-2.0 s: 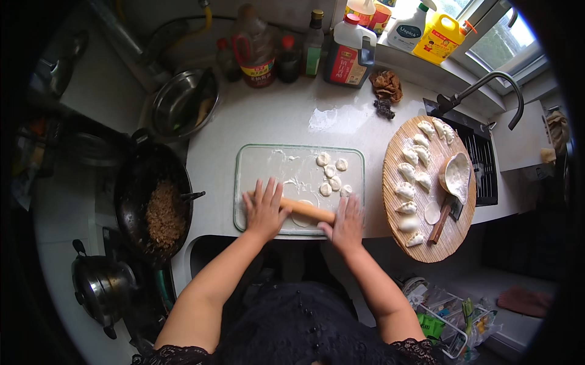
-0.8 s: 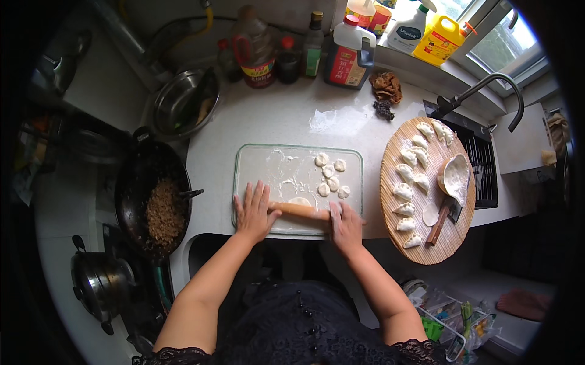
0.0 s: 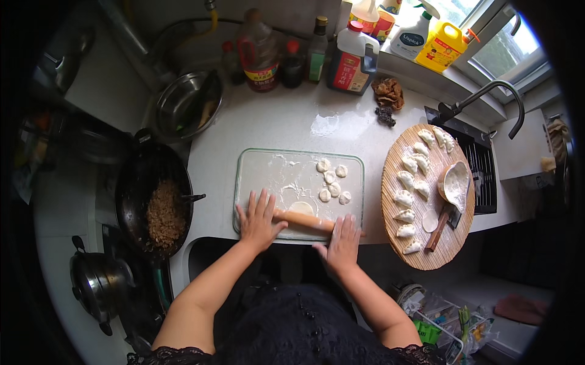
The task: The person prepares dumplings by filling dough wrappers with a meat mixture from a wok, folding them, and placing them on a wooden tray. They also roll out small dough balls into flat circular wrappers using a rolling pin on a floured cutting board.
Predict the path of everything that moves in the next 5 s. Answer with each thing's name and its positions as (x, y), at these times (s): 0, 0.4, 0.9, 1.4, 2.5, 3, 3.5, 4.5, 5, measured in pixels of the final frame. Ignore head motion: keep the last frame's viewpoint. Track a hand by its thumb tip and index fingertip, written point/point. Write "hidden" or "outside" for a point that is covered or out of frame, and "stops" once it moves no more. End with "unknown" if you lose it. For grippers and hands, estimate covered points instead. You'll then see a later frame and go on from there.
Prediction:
wooden rolling pin: (305, 220) (311, 207) (303, 216) (302, 207) (285, 193) (291, 180) (295, 183) (298, 189) (302, 186)
flat round dough wrapper: (302, 213) (302, 213) (302, 213) (292, 216) (275, 204) (281, 209) (331, 212) (424, 217) (424, 217)
left hand: (285, 222)/(271, 193) (292, 201)/(279, 174) (288, 224)/(278, 195) (296, 222)/(282, 205) (269, 205)/(275, 195) (275, 205)/(280, 202) (331, 207)/(332, 206) (312, 187)/(316, 181) (316, 203)/(318, 200)
right hand: (315, 243)/(342, 216) (322, 226)/(346, 203) (322, 233)/(334, 211) (323, 227)/(328, 211) (306, 227)/(311, 212) (304, 210)/(313, 198) (341, 207)/(339, 205) (384, 214)/(386, 210) (322, 216)/(329, 205)

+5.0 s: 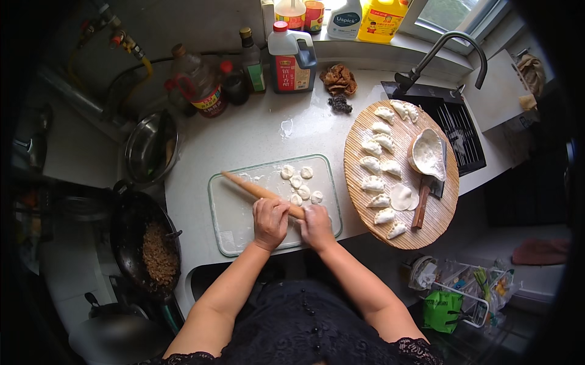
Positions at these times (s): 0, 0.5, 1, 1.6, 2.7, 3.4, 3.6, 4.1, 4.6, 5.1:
wooden rolling pin: (271, 197) (305, 180) (291, 212) (292, 205) (302, 184) (309, 190) (304, 195) (294, 212) (296, 212) (290, 222)
small round dough piece: (296, 199) (291, 213) (291, 215) (291, 217) (291, 215) (297, 220) stops
left hand: (288, 210)/(288, 208) (297, 224)/(291, 208) (283, 225)/(267, 201) (290, 216)/(269, 189) (290, 218)/(285, 208) (287, 226)/(291, 220) (299, 228)/(303, 219) (285, 223)/(274, 201) (288, 223)/(273, 198) (283, 235)/(272, 206)
right hand: (300, 220)/(304, 208) (323, 216)/(330, 204) (322, 228)/(327, 213) (310, 227)/(330, 198) (324, 221)/(330, 203) (329, 223)/(335, 206) (328, 224)/(331, 208) (318, 228)/(328, 205) (313, 228)/(331, 199) (310, 249)/(325, 217)

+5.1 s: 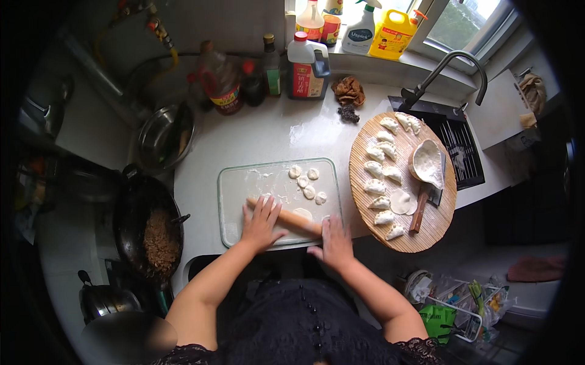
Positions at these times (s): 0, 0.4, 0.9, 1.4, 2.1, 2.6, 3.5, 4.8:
wooden rolling pin: (294, 220) (301, 216) (330, 196) (302, 210) (290, 221) (291, 206) (314, 181) (431, 159)
small round dough piece: (302, 218) (302, 218) (303, 224) (284, 218) (291, 223) (291, 223) (309, 206) (409, 191)
left hand: (287, 233)/(278, 204) (293, 227)/(287, 198) (301, 243)/(310, 225) (289, 240)/(280, 216) (276, 242)/(263, 212) (277, 229)/(270, 215) (307, 208)/(303, 205) (389, 168)/(391, 155)
right hand: (311, 249)/(328, 219) (319, 239)/(339, 214) (339, 241)/(349, 225) (327, 245)/(330, 230) (313, 248)/(326, 220) (315, 234)/(316, 218) (327, 224)/(334, 206) (413, 201)/(421, 196)

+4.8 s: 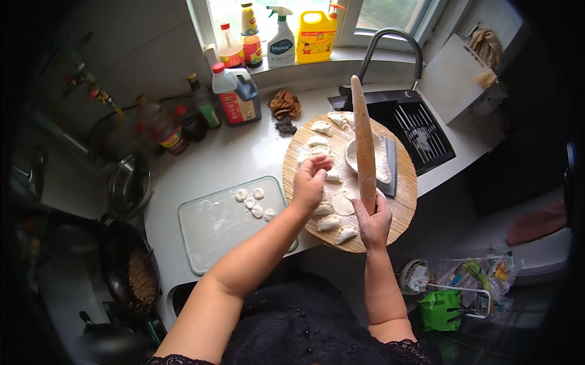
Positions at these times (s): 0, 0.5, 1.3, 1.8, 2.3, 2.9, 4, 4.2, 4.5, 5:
wooden rolling pin: (365, 151) (267, 200) (255, 206) (253, 209) (251, 231) (249, 237) (261, 203) (265, 211) (262, 213) (248, 216)
small round dough piece: (257, 211) (261, 211) (245, 234) (245, 235) (245, 236) (245, 236) (246, 237) (245, 238) (235, 226) (241, 234)
left hand: (324, 172)/(323, 158) (260, 217)/(261, 208) (250, 241)/(243, 233) (262, 251)/(249, 230) (241, 250)/(217, 232) (239, 247)/(219, 228) (247, 233)/(248, 225) (244, 232)/(245, 228) (232, 229)/(234, 227) (250, 250)/(239, 228)
right hand: (353, 200)/(363, 192) (277, 239)/(283, 226) (269, 236)/(273, 223) (269, 239)/(273, 226) (277, 244)/(275, 231) (267, 248)/(276, 216) (285, 237)/(284, 216) (288, 243)/(287, 222) (286, 244)/(284, 224) (278, 242)/(271, 224)

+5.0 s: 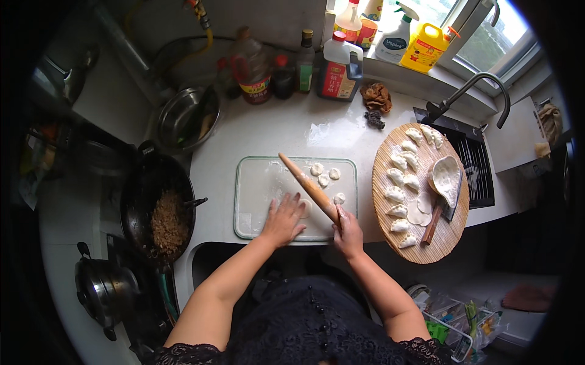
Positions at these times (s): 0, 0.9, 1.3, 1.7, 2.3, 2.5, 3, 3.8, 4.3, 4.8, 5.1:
wooden rolling pin: (315, 193) (309, 202) (310, 200) (307, 209) (334, 197) (367, 193) (451, 201) (435, 192) (449, 197) (457, 199) (462, 197)
small round dough piece: (303, 208) (302, 208) (302, 208) (302, 208) (304, 210) (354, 204) (417, 211) (426, 213) (428, 219) (427, 238) (424, 237)
left hand: (302, 227)/(299, 201) (298, 214)/(284, 186) (299, 211)/(284, 183) (288, 226)/(284, 205) (304, 206)/(299, 201) (346, 204)/(340, 201) (414, 202)/(411, 194) (422, 203)/(418, 194) (426, 210)/(424, 202) (427, 231)/(427, 225) (422, 218)/(424, 211)
right hand: (336, 227)/(338, 208) (318, 226)/(337, 199) (321, 220)/(335, 196) (336, 234)/(336, 218) (350, 240)/(361, 220) (371, 243)/(387, 224) (425, 231)/(440, 227) (423, 228)/(433, 227) (436, 230)/(446, 231) (442, 229)/(450, 232) (445, 229)/(454, 232)

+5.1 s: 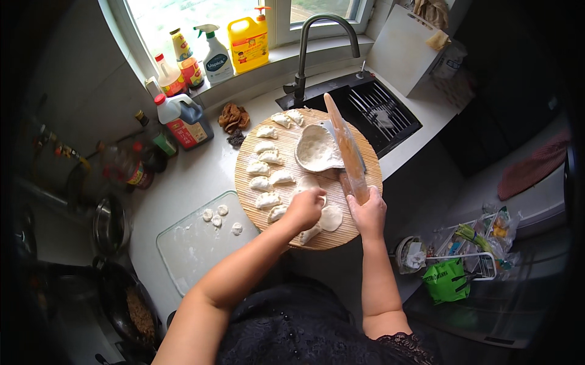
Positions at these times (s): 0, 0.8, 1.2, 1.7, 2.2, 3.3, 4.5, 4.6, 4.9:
wooden rolling pin: (349, 155) (228, 216) (228, 228) (220, 227) (225, 231) (227, 260) (230, 262) (230, 258) (232, 263)
small round dough piece: (207, 214) (210, 213) (215, 227) (223, 248) (220, 255) (216, 258) stops
left hand: (320, 201)/(322, 192) (215, 226)/(216, 210) (224, 261)/(225, 247) (228, 255)/(227, 252) (227, 263)/(221, 250) (223, 273)/(201, 258) (218, 269)/(200, 254) (218, 265)/(200, 251) (225, 279)/(207, 264)
right hand: (350, 197)/(364, 193) (248, 250)/(257, 243) (246, 255)/(254, 248) (242, 254)/(250, 247) (247, 255)/(254, 246) (247, 273)/(248, 239) (253, 261)/(251, 247) (249, 258)/(248, 238) (252, 270)/(253, 238)

